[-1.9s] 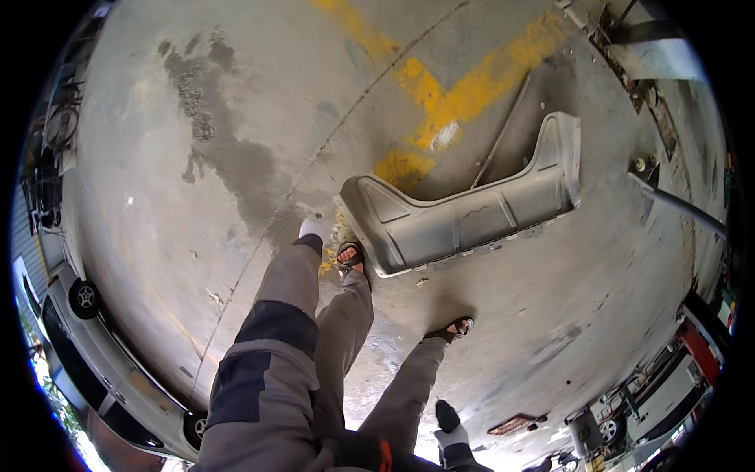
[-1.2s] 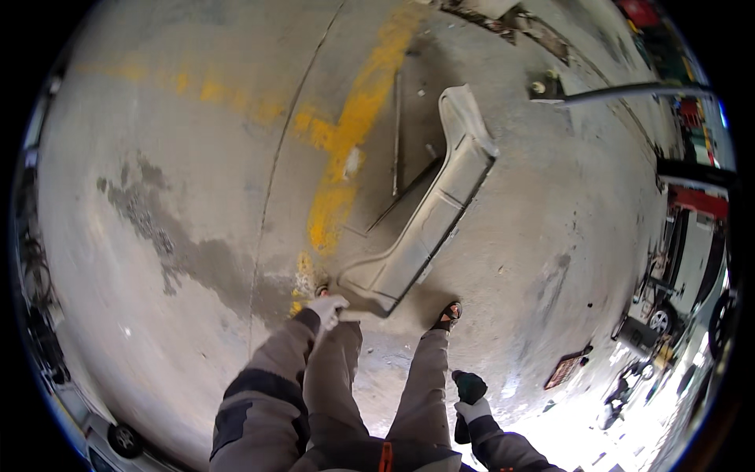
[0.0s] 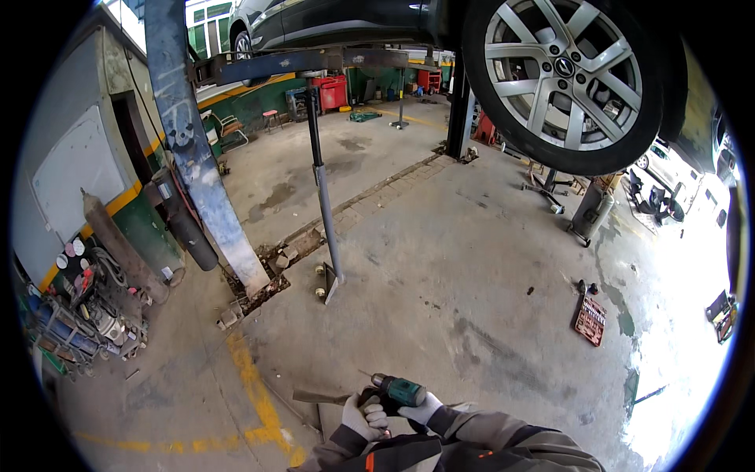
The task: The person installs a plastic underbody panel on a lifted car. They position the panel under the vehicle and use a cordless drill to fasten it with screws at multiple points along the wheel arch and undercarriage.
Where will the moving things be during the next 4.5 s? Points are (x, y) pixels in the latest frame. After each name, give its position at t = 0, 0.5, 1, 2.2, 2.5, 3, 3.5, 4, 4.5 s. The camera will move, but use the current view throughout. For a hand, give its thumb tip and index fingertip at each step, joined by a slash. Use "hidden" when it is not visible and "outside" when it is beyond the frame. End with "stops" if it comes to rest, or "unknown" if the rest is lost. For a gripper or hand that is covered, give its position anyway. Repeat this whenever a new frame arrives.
gray plastic underbody panel: (342, 401) (376, 393) (469, 398) (545, 274) (556, 261) (570, 207) (590, 208) (626, 203) (653, 164)
green cordless drill: (401, 391) (414, 362) (451, 384) (655, 288) (650, 271) (630, 234) (585, 240) (511, 243) (518, 249)
left hand: (359, 393)/(368, 404) (365, 396)/(374, 410) (430, 365)/(439, 378) (583, 262)/(584, 269) (586, 250)/(586, 256) (587, 196)/(584, 200) (591, 190)/(585, 192) (608, 172)/(603, 176) (620, 144)/(617, 152)
right hand: (398, 408)/(397, 394) (408, 382)/(412, 373) (455, 399)/(453, 382) (648, 290)/(651, 280) (643, 270)/(648, 262) (627, 231)/(629, 229) (582, 236)/(587, 239) (516, 245)/(516, 255) (521, 241)/(523, 250)

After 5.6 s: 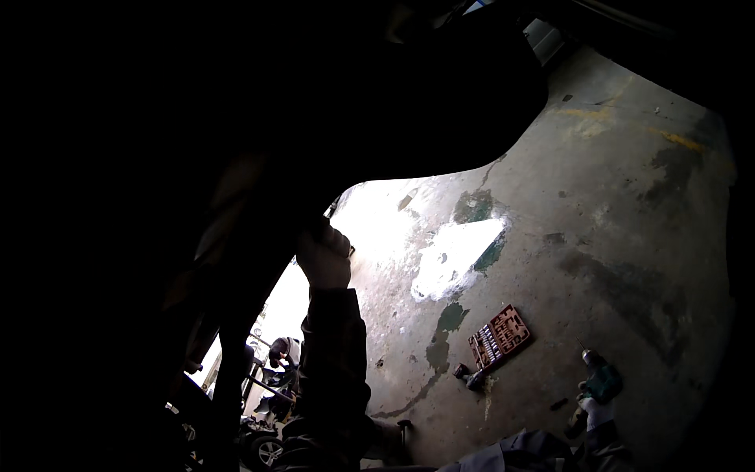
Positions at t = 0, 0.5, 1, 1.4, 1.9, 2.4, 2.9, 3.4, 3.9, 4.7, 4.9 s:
gray plastic underbody panel: (319, 130) (343, 130) (379, 153) (351, 203) (282, 207) (220, 234) (244, 224) (237, 231) (239, 229) (234, 234) (241, 229)
green cordless drill: (602, 379) (601, 382) (533, 382) (402, 321) (349, 319) (356, 310) (359, 309) (363, 322) (397, 310) (418, 288) (427, 297)
left hand: (300, 218)/(321, 233) (313, 213)/(328, 229) (340, 217)/(346, 234) (348, 222)/(364, 231) (345, 235)/(345, 251) (266, 299)/(277, 322) (277, 281)/(279, 303) (257, 294)/(270, 320) (261, 294)/(273, 326) (259, 305)/(274, 327) (256, 297)/(274, 322)
right hand: (583, 403)/(587, 383) (584, 407)/(586, 387) (534, 403)/(527, 390) (415, 339)/(395, 313) (364, 323)/(331, 313) (366, 314)/(339, 304) (379, 317)/(345, 304) (381, 334)/(350, 315) (404, 322)/(383, 306) (422, 294)/(405, 285) (425, 299)/(405, 295)

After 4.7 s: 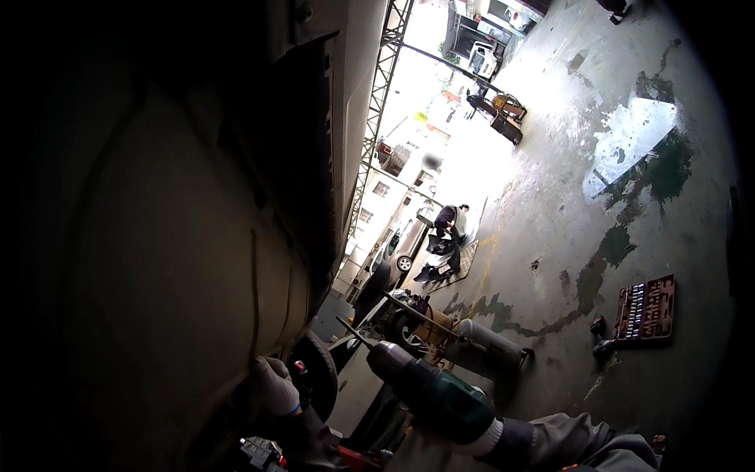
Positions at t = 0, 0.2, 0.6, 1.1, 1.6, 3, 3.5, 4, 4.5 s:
gray plastic underbody panel: (230, 271) (230, 273) (235, 263) (239, 273) (242, 271) (248, 264) (251, 266) (249, 280) (259, 269)
green cordless drill: (436, 395) (445, 412) (453, 418) (469, 414) (450, 415) (425, 381) (416, 362) (415, 349) (416, 359)
left hand: (255, 356)/(274, 371) (248, 353)/(270, 371) (249, 344)/(270, 363) (240, 350)/(263, 363) (248, 347)/(266, 362) (256, 334)/(251, 326) (266, 339)/(255, 329) (265, 346)/(256, 336) (270, 335)/(263, 327)
right hand: (428, 415)/(415, 386) (431, 421)/(415, 394) (429, 428)/(421, 401) (447, 421)/(439, 404) (432, 425)/(423, 415) (410, 401)/(403, 386) (403, 387)/(393, 372) (397, 380)/(392, 359) (402, 384)/(397, 366)

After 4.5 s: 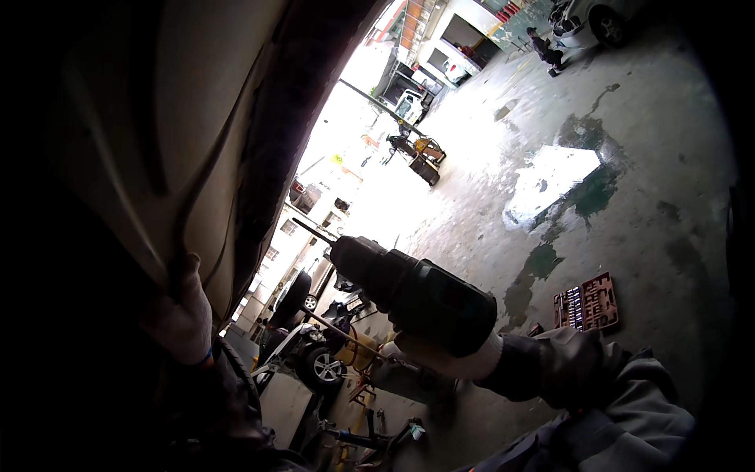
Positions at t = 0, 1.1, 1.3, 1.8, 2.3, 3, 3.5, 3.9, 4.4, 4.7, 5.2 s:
gray plastic underbody panel: (206, 142) (206, 166) (206, 157) (207, 145) (196, 146) (200, 163) (161, 163) (161, 163) hidden hidden hidden
green cordless drill: (421, 297) (448, 297) (441, 305) (358, 305) (392, 315) (371, 285) (348, 264) (420, 277) (660, 441) hidden hidden
left hand: (191, 257)/(179, 257) (152, 280)/(141, 276) (161, 285)/(143, 285) (182, 295)/(162, 297) (193, 257)/(214, 250) (215, 288)/(218, 252) (188, 319)/(206, 331) unknown
right hand: (402, 346)/(393, 314) (430, 346)/(418, 309) (425, 341)/(391, 307) (351, 376)/(324, 282) (379, 381)/(356, 318) (373, 344)/(342, 302) (333, 304)/(252, 244) (367, 315)/(343, 270) outside/(600, 434) unknown

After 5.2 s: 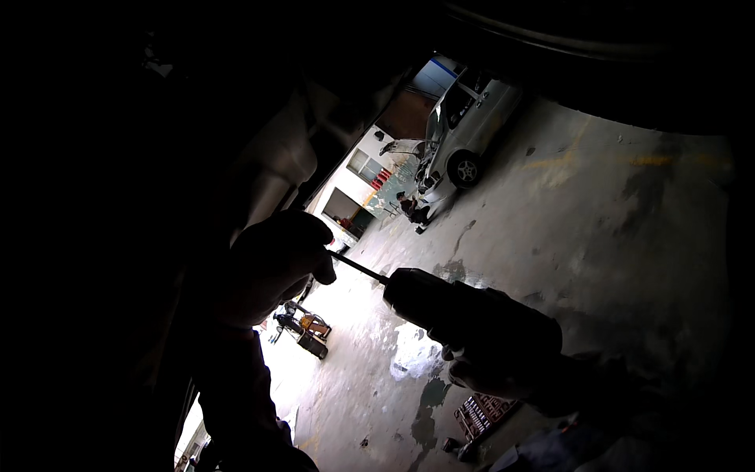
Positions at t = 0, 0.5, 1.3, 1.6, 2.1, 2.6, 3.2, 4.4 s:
gray plastic underbody panel: (230, 212) (230, 212) (230, 212) (230, 212) (230, 212) (230, 212) (233, 171) (197, 210)
green cordless drill: (474, 321) (471, 311) (450, 339) (431, 343) (431, 343) (485, 275) (428, 162) (414, 151)
small screw: hidden hidden (329, 272) (318, 257) (311, 245) (360, 125) hidden hidden
left hand: (322, 248)/(326, 242) (322, 248)/(340, 240) (323, 264)/(338, 261) (315, 250)/(336, 251) (296, 241)/(333, 235) (227, 212)/(337, 224) (199, 178)/(346, 185) (230, 194)/(348, 203)
right hand: (446, 361)/(432, 325) (449, 350)/(446, 310) (464, 328)/(460, 298) (441, 326)/(432, 299) (435, 328)/(428, 296) (456, 298)/(456, 257) (416, 196)/(411, 143) (423, 149)/(426, 95)

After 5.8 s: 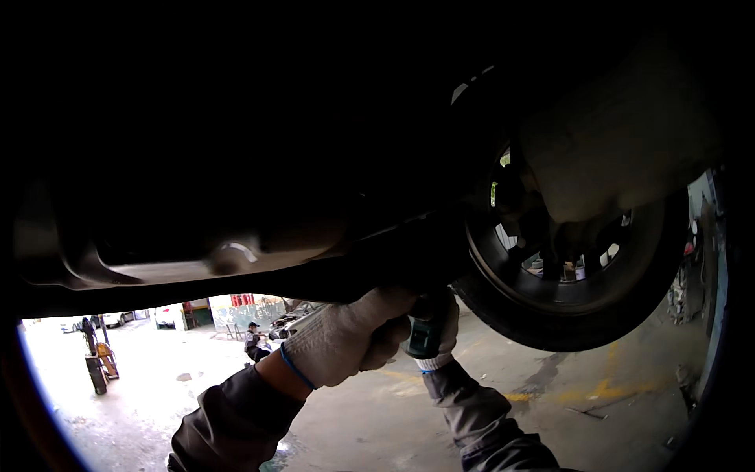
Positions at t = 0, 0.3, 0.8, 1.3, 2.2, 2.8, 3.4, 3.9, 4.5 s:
gray plastic underbody panel: (153, 242) (178, 249) (194, 263) (188, 261) (172, 267) (197, 269) stops
green cordless drill: (428, 321) (431, 327) (437, 325) (450, 321) (472, 316) (494, 373) outside outside outside
left hand: (404, 291)/(421, 319) (418, 314)/(434, 308) (450, 285)/(457, 311) (435, 270)/(438, 294) (420, 260)/(449, 287) (411, 348)/(429, 337) outside outside outside
right hand: (449, 293)/(427, 288) (423, 306)/(432, 297) (415, 314)/(424, 299) (426, 310)/(439, 292) (454, 310)/(457, 301) (458, 376)/(463, 360) outside outside outside

